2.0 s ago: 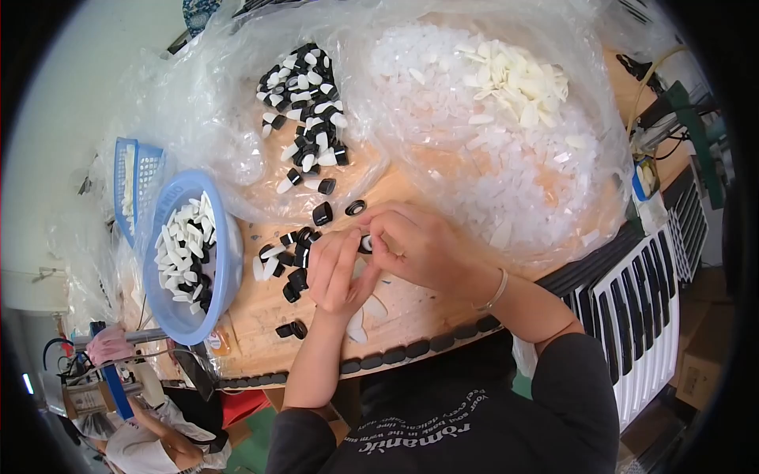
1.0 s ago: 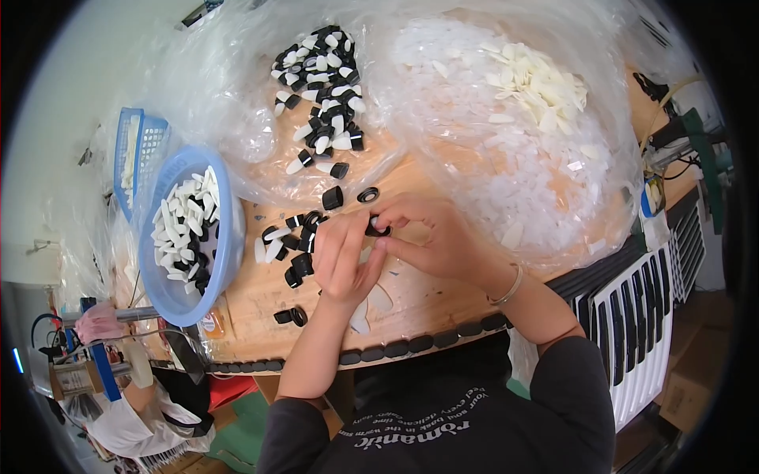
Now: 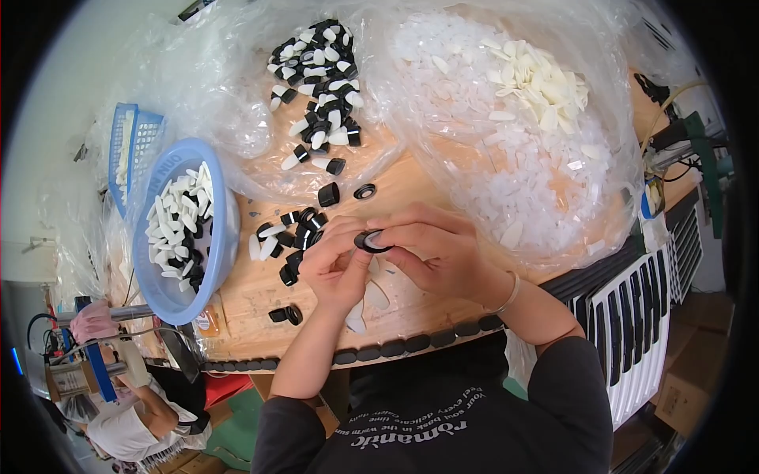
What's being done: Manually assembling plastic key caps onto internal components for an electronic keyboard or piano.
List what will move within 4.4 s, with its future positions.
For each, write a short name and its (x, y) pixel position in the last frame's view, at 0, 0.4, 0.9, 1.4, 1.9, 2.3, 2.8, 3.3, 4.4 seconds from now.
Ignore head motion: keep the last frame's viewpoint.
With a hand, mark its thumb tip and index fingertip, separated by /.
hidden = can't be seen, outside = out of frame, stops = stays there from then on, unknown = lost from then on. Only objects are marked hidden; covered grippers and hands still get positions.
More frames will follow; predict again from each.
black oval cap with white insert: (371, 242) (371, 240) (375, 233) (381, 239) (378, 233) (379, 229) (371, 224) (354, 233) (378, 230)
left hand: (375, 245)/(368, 235) (374, 240)/(367, 230) (372, 236)/(368, 228) (371, 252)/(372, 243) (372, 243)/(373, 228) (371, 235)/(371, 226) (370, 232)/(356, 207) (370, 244)/(339, 213) (390, 234)/(359, 220)
right hand: (383, 250)/(377, 243) (384, 248)/(385, 241) (383, 248)/(381, 237) (382, 254)/(387, 241) (385, 246)/(389, 235) (389, 245)/(390, 237) (378, 245)/(381, 227) (482, 148)/(484, 142) (394, 224)/(401, 216)

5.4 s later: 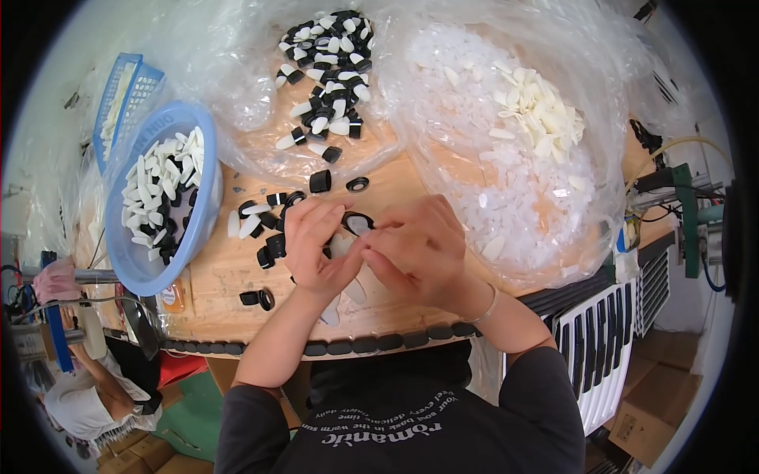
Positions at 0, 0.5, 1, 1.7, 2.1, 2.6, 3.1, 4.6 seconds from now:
black oval cap with white insert: (358, 224) (369, 231) (363, 218) (342, 215) (356, 216) (371, 222) (374, 234) (374, 198)
left hand: (369, 229)/(346, 209) (377, 235)/(362, 214) (369, 226)/(359, 209) (354, 224)/(331, 198) (367, 227)/(347, 201) (378, 234)/(362, 204) (385, 243)/(370, 215) (338, 209)/(342, 210)
right hand: (374, 244)/(378, 234) (371, 237)/(361, 220) (365, 219)/(358, 211) (470, 109)/(464, 104) (463, 113)/(459, 107) (385, 217)/(385, 217) (377, 231)/(375, 209) (373, 206)/(367, 189)

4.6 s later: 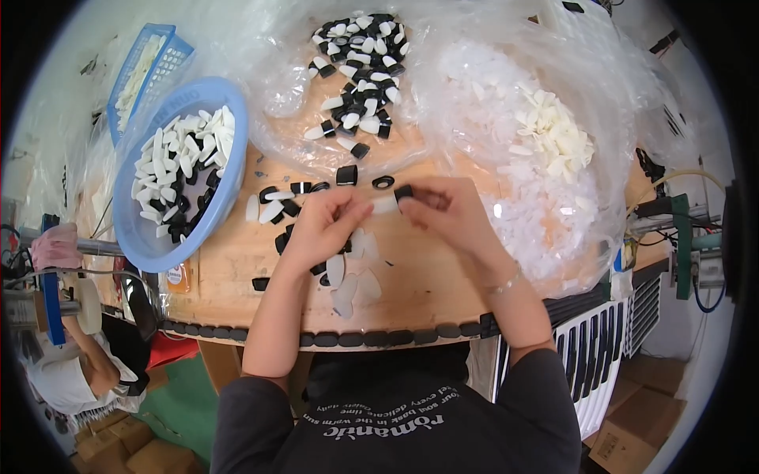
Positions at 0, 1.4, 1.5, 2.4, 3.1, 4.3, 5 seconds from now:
black oval ring cap: (383, 182) (379, 188) (381, 187) (385, 206) (402, 194) (395, 211) (397, 215)
white plastic tip: (371, 246) hidden hidden (398, 210) (413, 195) (394, 210) (394, 214)
left hand: (365, 204)/(367, 206) (375, 197)/(374, 188) (377, 196)/(376, 188) (385, 215)/(386, 193) (378, 206)/(375, 202) (377, 214)/(382, 196) (391, 220)/(397, 193)
right hand: (401, 204)/(396, 188) (399, 254)/(403, 245) (399, 256)/(403, 246) (398, 219)/(394, 204) (404, 209)/(421, 179) (396, 219)/(404, 198) (406, 214)/(406, 197)

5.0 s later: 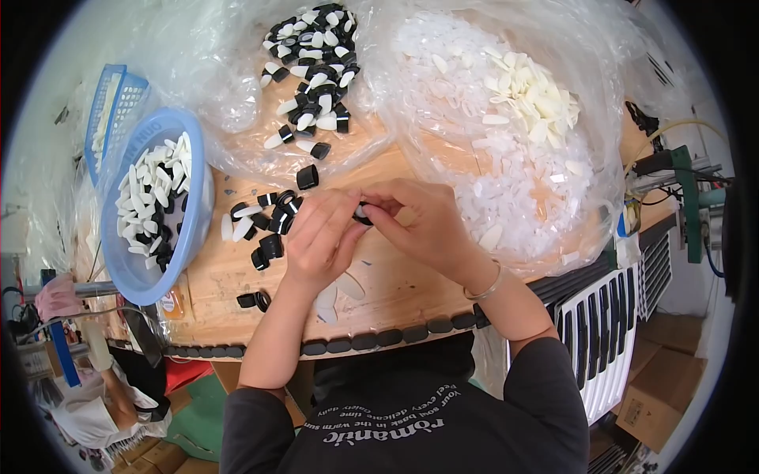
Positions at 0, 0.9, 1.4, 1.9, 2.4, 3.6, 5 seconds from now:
left hand: (359, 219)/(355, 191) (356, 219)/(355, 201) (351, 217)/(347, 199) (352, 215)/(349, 198) (357, 222)/(356, 202) (362, 222)/(360, 203) (357, 217)/(353, 206)
right hand: (370, 212)/(366, 194) (375, 214)/(372, 209) (375, 211)/(368, 204) (370, 213)/(367, 208) (380, 206)/(378, 202) (374, 208)/(373, 204) (362, 228)/(361, 219)

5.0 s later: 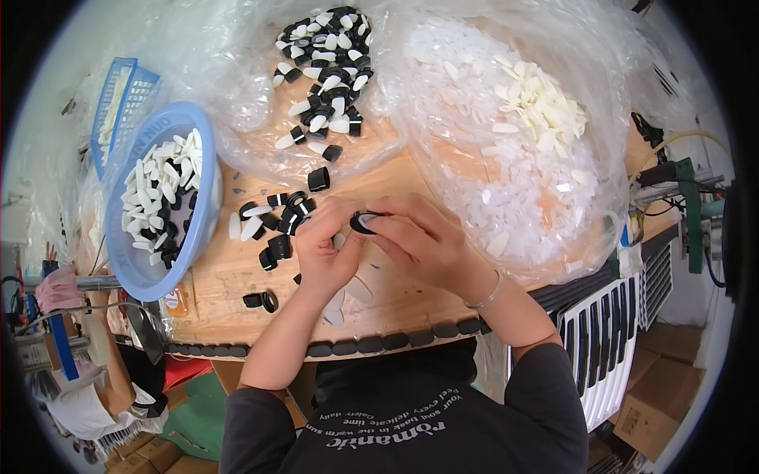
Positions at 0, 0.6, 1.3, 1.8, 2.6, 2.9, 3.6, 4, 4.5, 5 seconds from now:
black oval ring cap: (364, 223) (373, 217) (327, 220) (339, 213) (372, 235) stops
white plastic tip: (366, 222) (374, 216) (324, 222) (334, 219) (372, 235) stops
left hand: (368, 220)/(365, 209) (373, 224)/(356, 200) (333, 226)/(314, 195) (348, 224)/(328, 192) (377, 236)/(358, 210) (376, 238)/(355, 212) (375, 234)/(361, 206) (367, 232)/(364, 205) (380, 236)/(362, 200) (376, 232)/(365, 199)
right hand: (373, 231)/(374, 223) (373, 231)/(384, 223) (445, 151)/(444, 142) (504, 157)/(511, 150) (389, 239)/(401, 236) (380, 246)/(388, 246) (378, 241)/(366, 222) (374, 235)/(362, 221) (376, 235)/(359, 217) (375, 234)/(364, 213)

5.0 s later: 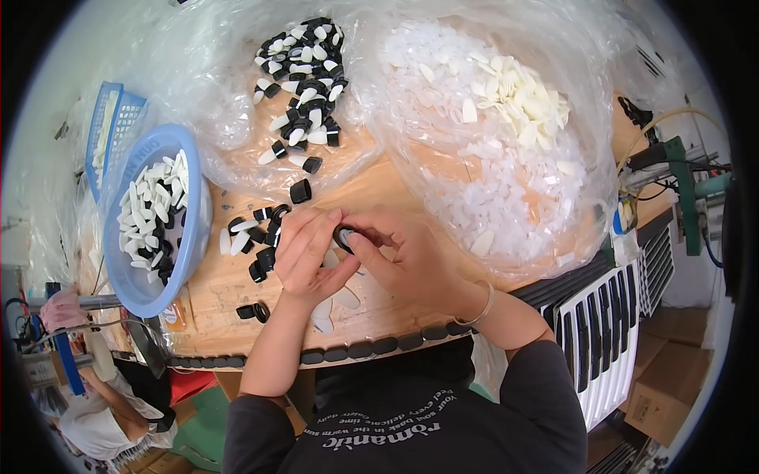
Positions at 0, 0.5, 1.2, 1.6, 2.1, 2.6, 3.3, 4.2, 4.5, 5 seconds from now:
black oval ring cap: (346, 238) (347, 244) (351, 206) (408, 138) (474, 126) (505, 168) (457, 223) (357, 210) (344, 218) (342, 217)
white plastic tip: (346, 238) hidden hidden (386, 136) (453, 120) (484, 163) (432, 220) (365, 219) (342, 218) (340, 216)
left hand: (355, 240)/(339, 209) (367, 252)/(346, 214) (352, 233)/(327, 186) (329, 366)/(331, 364) (325, 290)/(334, 283) (348, 279)/(351, 276) (324, 313)/(321, 299) (361, 220)/(351, 193) (348, 227)/(336, 199) (351, 226)/(333, 198)
right hand: (352, 242)/(340, 223) (349, 250)/(338, 231) (349, 208)/(345, 198) (409, 144)/(404, 131) (481, 130)/(471, 121) (511, 176)/(505, 168) (458, 227)/(451, 215) (354, 211)/(353, 202) (360, 211)/(357, 203) (447, 109)/(448, 110)

